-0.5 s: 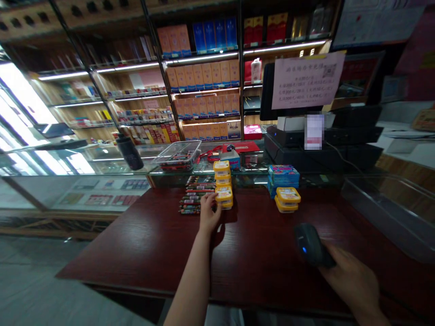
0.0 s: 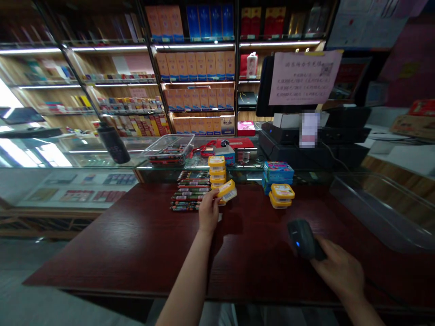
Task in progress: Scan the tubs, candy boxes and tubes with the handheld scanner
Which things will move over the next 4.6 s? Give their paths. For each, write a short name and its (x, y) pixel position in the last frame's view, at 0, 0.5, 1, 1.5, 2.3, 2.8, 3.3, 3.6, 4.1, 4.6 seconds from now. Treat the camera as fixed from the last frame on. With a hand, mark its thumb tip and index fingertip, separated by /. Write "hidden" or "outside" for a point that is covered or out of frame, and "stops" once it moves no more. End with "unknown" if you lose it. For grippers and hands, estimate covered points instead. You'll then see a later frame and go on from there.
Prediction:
black handheld barcode scanner: (303, 239) (293, 237) (292, 240) (296, 237) (298, 238) (301, 242) (300, 241) (300, 242) (288, 243) (281, 239)
small yellow-lidded tub: (227, 191) (249, 203) (249, 203) (261, 190) (285, 181) stops
small yellow-lidded tub: (222, 202) (222, 202) (222, 202) (222, 202) (222, 202) (222, 202) (224, 197) (225, 198) (238, 200) (239, 201)
left hand: (219, 198)/(220, 193) (243, 207)/(242, 207) (243, 208)/(243, 207) (256, 197)/(258, 194) (281, 188)/(286, 184) (228, 201)/(225, 192) (219, 204)/(224, 202) (221, 204)/(225, 200) (230, 205)/(231, 203) (232, 207)/(232, 203)
right hand: (314, 249)/(312, 237) (291, 253)/(289, 241) (294, 257)/(288, 242) (313, 250)/(305, 236) (312, 249)/(305, 235) (311, 253)/(307, 239) (312, 252)/(308, 240) (311, 252)/(306, 240) (285, 261)/(284, 249) (277, 256)/(277, 244)

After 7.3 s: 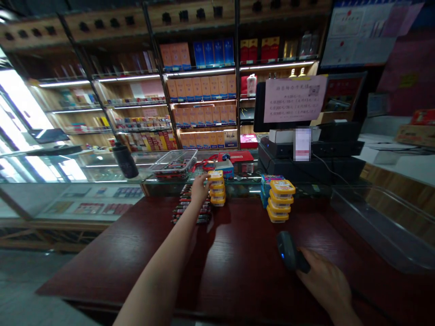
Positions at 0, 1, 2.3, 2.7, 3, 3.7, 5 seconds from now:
black handheld barcode scanner: (290, 252) (290, 246) (296, 246) (307, 247) (304, 250) (301, 257) (289, 267)
small yellow-lidded tub: (215, 176) (246, 214) (260, 223) (282, 228) (286, 227) (286, 232) (286, 232)
small yellow-lidded tub: (217, 186) (217, 186) (217, 186) (217, 186) (217, 186) (218, 184) (246, 219)
left hand: (211, 182)/(211, 176) (240, 217)/(240, 214) (255, 228)/(257, 224) (278, 237)/(280, 234) (282, 238)/(282, 229) (214, 189)/(214, 184) (245, 224)/(240, 220)
right hand: (302, 262)/(297, 252) (293, 258)/(293, 251) (304, 260)/(304, 250) (317, 261)/(318, 249) (316, 264)/(315, 250) (310, 267)/(308, 255) (286, 286)/(285, 269)

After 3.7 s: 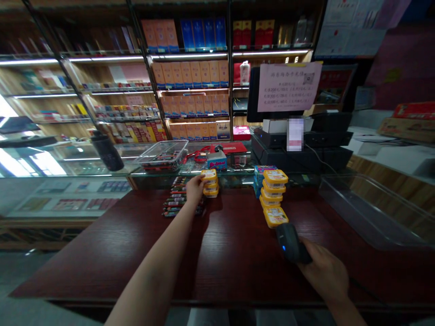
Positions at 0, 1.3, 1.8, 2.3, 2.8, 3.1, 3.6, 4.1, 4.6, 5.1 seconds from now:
black handheld barcode scanner: (291, 244) (281, 254) (278, 252) (287, 248) (288, 248) (288, 247) (289, 249) (290, 252) (290, 250) (294, 250)
small yellow-lidded tub: (209, 176) (238, 210) (239, 209) (245, 207) (276, 207) (278, 207) stops
small yellow-lidded tub: (211, 186) (211, 186) (211, 186) (211, 186) (211, 186) (211, 186) (211, 186) (210, 183) (216, 187) (243, 216)
left hand: (205, 181)/(205, 176) (237, 215)/(233, 211) (237, 215)/(233, 211) (242, 216)/(239, 211) (274, 215)/(274, 209) (277, 218)/(276, 211) (268, 213)/(267, 207) (206, 189)/(208, 183) (210, 189)/(213, 187) (234, 217)/(235, 215)
right hand: (299, 252)/(297, 241) (277, 271)/(276, 255) (275, 271)/(274, 257) (301, 260)/(295, 247) (305, 260)/(297, 247) (304, 258)/(298, 246) (306, 260)/(298, 247) (304, 262)/(298, 248) (304, 261)/(298, 248) (299, 264)/(296, 249)

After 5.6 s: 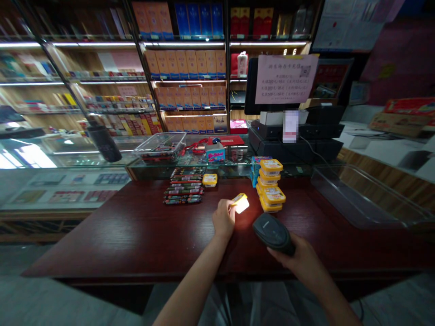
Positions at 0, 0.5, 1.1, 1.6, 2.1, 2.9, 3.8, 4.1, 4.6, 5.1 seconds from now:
black handheld barcode scanner: (273, 234) (276, 232) (281, 232) (281, 231) (282, 231) (281, 237) (280, 235) (281, 234) (276, 232) (272, 233)
small yellow-lidded tub: (241, 203) (239, 201) (264, 184) (275, 186) stops
small yellow-lidded tub: (210, 180) (210, 180) (210, 180) (210, 180) (210, 180) (210, 180) (219, 182) (235, 194) (242, 204) (241, 204)
left hand: (234, 207)/(233, 205) (233, 206)/(234, 204) (259, 192)/(261, 190) (274, 196)/(275, 192) (271, 211)/(264, 199) (221, 192)/(221, 188) (215, 183)/(217, 182) (226, 195)/(229, 193) (235, 208)/(237, 206) (235, 208)/(236, 207)
right hand: (269, 248)/(270, 240) (289, 242)/(282, 232) (295, 240)/(288, 229) (295, 239)/(287, 228) (294, 238)/(289, 228) (297, 244)/(288, 233) (295, 242)/(287, 231) (296, 243)/(288, 231) (276, 247)/(275, 233) (275, 248)/(272, 234)

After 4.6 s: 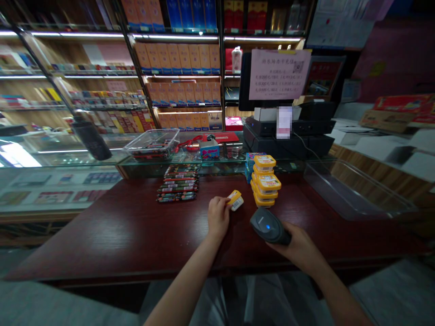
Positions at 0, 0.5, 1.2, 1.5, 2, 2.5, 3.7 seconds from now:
black handheld barcode scanner: (268, 226) (265, 227) (269, 226) (269, 225) (270, 226) (271, 225) (245, 226)
small yellow-lidded tub: (235, 200) (235, 200) (265, 164) (270, 172) stops
left hand: (229, 204)/(231, 202) (228, 205)/(230, 203) (258, 174)/(262, 171) (267, 179)/(270, 177) (263, 197)/(256, 180) (266, 206)/(256, 197) (164, 201)/(168, 190)
right hand: (269, 240)/(268, 227) (268, 242)/(265, 229) (282, 232)/(276, 222) (283, 234)/(277, 223) (283, 232)/(277, 222) (284, 232)/(279, 222) (255, 231)/(251, 223)

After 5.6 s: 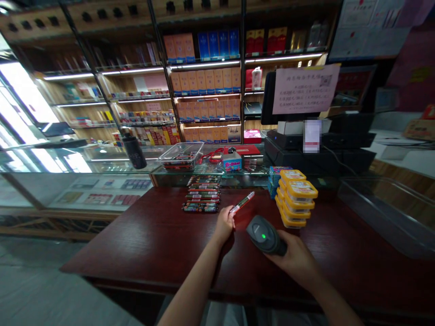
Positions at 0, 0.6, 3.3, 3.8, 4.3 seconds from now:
black handheld barcode scanner: (265, 236) (273, 239) (277, 240) (272, 238) (267, 238)
slim candy tube: (241, 204) (240, 206) (225, 192) (240, 201) (239, 202)
left hand: (234, 211)/(236, 208) (228, 215)/(233, 209) (218, 204)/(221, 203) (231, 216)/(233, 208) (230, 216)/(233, 208)
right hand: (268, 250)/(265, 239) (289, 249)/(280, 238) (288, 249)/(280, 238) (279, 249)/(272, 241) (271, 250)/(266, 241)

